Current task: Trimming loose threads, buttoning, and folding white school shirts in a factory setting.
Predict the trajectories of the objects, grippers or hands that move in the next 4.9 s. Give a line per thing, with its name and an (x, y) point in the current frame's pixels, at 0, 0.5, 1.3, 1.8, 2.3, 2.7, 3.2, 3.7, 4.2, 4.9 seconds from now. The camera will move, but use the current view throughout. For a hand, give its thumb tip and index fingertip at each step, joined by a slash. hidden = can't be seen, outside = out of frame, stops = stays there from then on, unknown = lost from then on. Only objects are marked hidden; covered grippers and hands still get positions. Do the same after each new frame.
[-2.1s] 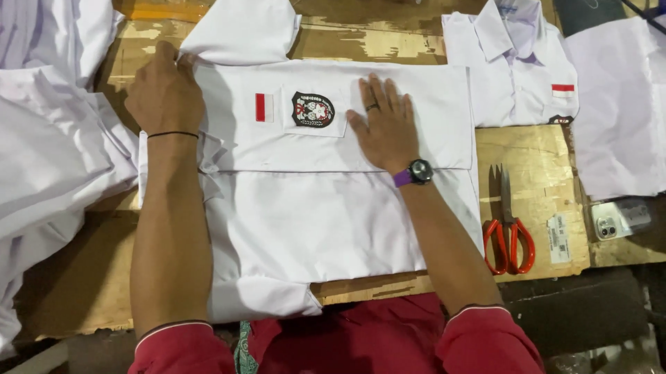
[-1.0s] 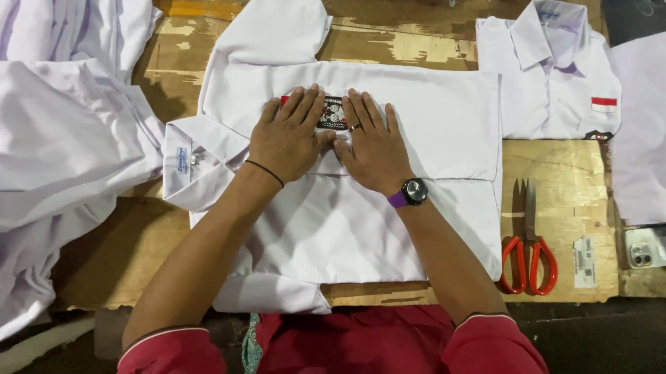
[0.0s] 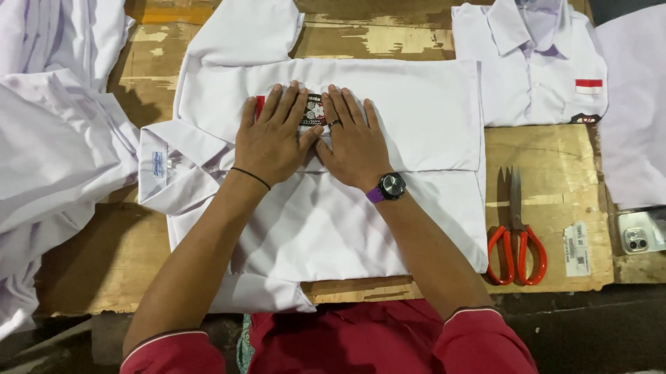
left hand: (322, 129)/(305, 91) (323, 132)/(306, 94) (187, 73)/(185, 79) (197, 59)/(194, 62) (272, 97)/(264, 62) (314, 141)/(299, 101) (314, 141)/(299, 101) (316, 144)/(299, 99) (315, 144)/(299, 100) (344, 240)/(329, 197)
right hand: (319, 143)/(324, 96) (321, 143)/(324, 96) (310, 134)/(324, 93) (309, 134)/(324, 91) (320, 132)/(326, 98) (341, 132)/(351, 101) (433, 124)/(453, 96) (328, 183)/(337, 143) (397, 180)/(402, 145) (355, 235)/(370, 191)

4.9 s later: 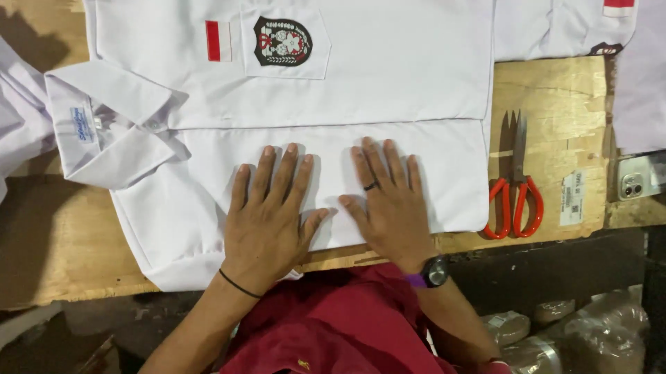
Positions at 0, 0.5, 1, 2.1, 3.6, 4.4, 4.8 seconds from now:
left hand: (328, 207)/(308, 157) (293, 213)/(257, 158) (188, 226)/(137, 188) (245, 177)/(191, 137) (266, 180)/(223, 131) (214, 202)/(159, 169) (249, 178)/(197, 136)
right hand: (340, 199)/(357, 146) (385, 188)/(410, 134) (372, 198)/(391, 147) (324, 166)/(340, 122) (370, 182)/(392, 132) (414, 183)/(442, 141) (418, 183)/(451, 142)

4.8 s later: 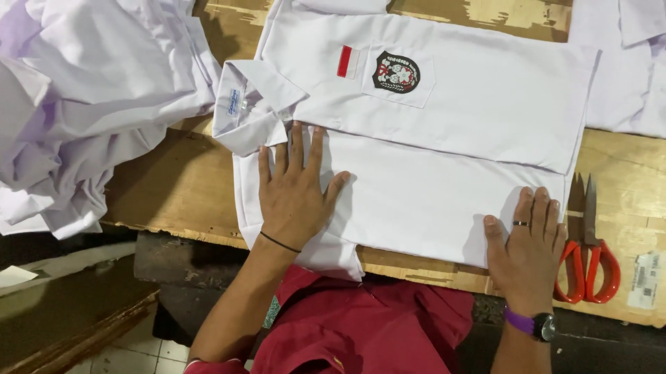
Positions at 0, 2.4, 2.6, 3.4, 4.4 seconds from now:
white short-sleeved school shirt: (400, 144) (405, 145) (402, 142) (386, 151) (385, 145)
left hand: (347, 172)/(317, 128) outside unknown
right hand: (493, 217)/(530, 189) (574, 247)/(576, 255) (547, 276)/(552, 282) (614, 100)/(633, 82) (605, 81)/(610, 101)

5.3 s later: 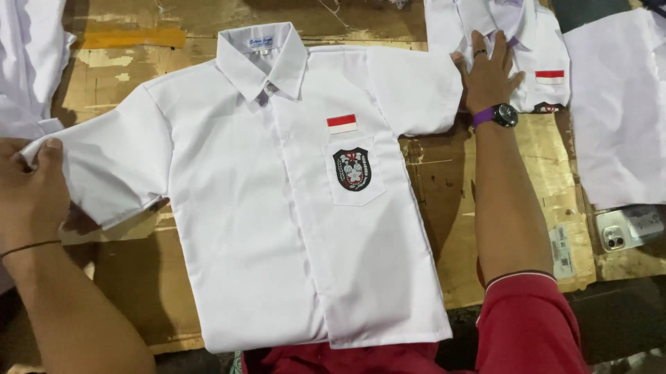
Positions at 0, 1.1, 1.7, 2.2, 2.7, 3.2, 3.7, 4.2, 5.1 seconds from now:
left hand: (49, 140)/(42, 151) (42, 138)/(23, 132) (35, 138)/(20, 133) (39, 138)/(22, 134) (39, 136)/(25, 136) (16, 133)/(11, 142) (25, 131)/(2, 124) (272, 174)/(264, 156) (310, 202)/(304, 162)
right hand: (456, 53)/(475, 34) (458, 102)/(465, 119) (447, 107)/(447, 127) (458, 85)/(466, 114) (448, 70)/(453, 56) (379, 78)/(395, 55) (406, 72)/(417, 48) (347, 84)/(337, 63) (262, 78)/(268, 71)

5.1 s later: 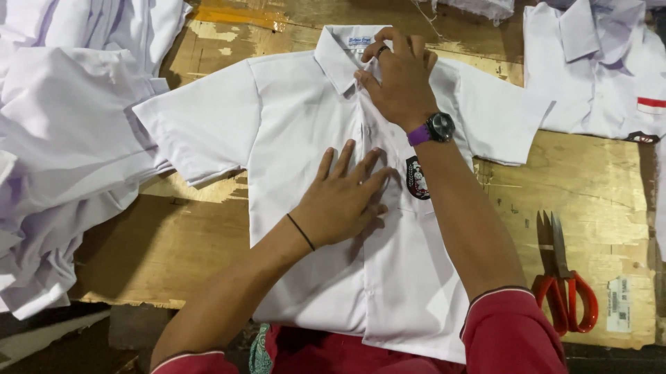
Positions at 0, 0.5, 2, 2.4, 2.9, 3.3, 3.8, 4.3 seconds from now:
left hand: (383, 203)/(385, 163) (353, 137)/(352, 127) (355, 126)/(361, 130) (354, 131)/(360, 129) (354, 132)/(359, 129) (359, 134)/(360, 117) (360, 133)/(358, 119) (356, 140)/(355, 137)
right hand: (359, 74)/(366, 69) (368, 132)/(375, 132) (374, 136)/(370, 127) (373, 138)/(373, 129) (374, 135)/(370, 129) stops

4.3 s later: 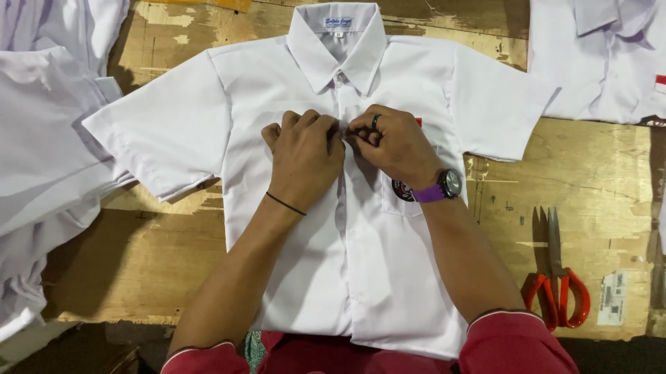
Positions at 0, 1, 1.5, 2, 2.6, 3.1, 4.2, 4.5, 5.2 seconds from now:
left hand: (335, 139)/(335, 135) (341, 129)/(340, 130) (338, 130)/(339, 123) (336, 132)/(329, 114) (338, 135)/(327, 115) (338, 133)/(327, 116) (341, 134)/(328, 107) (340, 135)/(328, 107) (337, 130)/(320, 111)

